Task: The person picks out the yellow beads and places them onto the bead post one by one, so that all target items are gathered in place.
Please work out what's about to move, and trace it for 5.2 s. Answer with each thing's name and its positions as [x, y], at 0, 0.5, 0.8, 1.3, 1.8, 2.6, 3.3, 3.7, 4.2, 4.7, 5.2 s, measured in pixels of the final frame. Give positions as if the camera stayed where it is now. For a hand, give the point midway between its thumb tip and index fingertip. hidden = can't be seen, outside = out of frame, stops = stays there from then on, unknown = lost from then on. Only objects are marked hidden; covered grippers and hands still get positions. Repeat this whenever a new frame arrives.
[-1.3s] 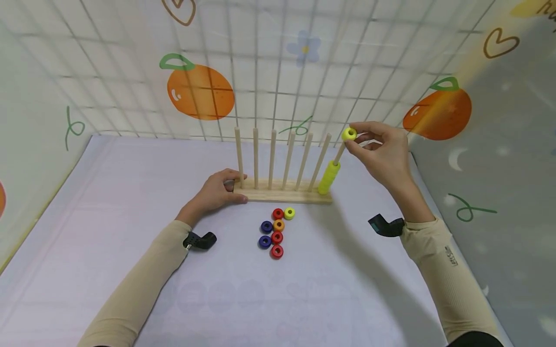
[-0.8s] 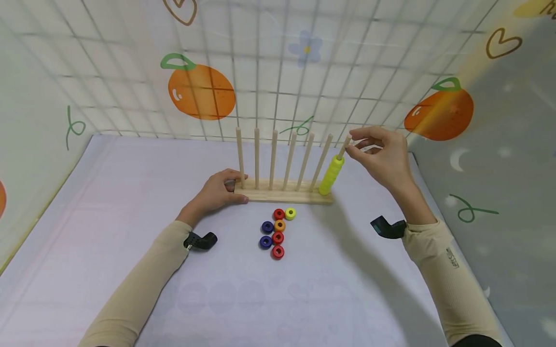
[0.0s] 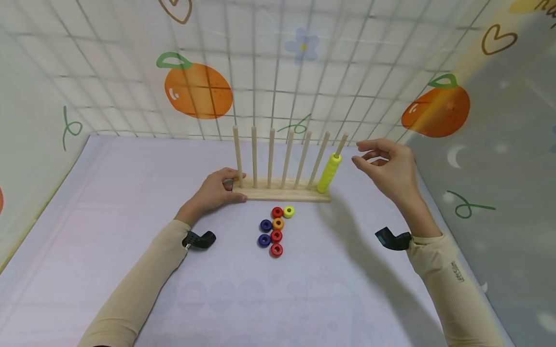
yellow bead: [288, 212] [288, 212] [288, 212] [288, 212] [288, 212] [288, 212] [286, 210] [288, 212] [295, 209] [307, 207] [318, 206]
right hand: [352, 153] [345, 175] [342, 186] [330, 198] [308, 209] [288, 213] [283, 212] [284, 211] [293, 209] [304, 207] [316, 206]

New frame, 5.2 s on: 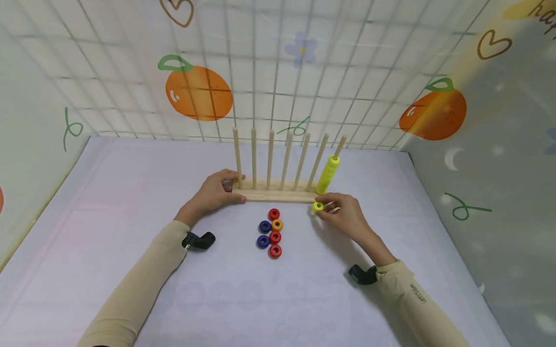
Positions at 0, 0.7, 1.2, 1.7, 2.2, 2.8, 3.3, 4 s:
yellow bead: [317, 207] [330, 196] [342, 185] [353, 174] [354, 163] [357, 143] [349, 136] [339, 145]
right hand: [315, 207] [327, 197] [339, 185] [350, 173] [353, 163] [354, 143] [346, 136] [341, 139]

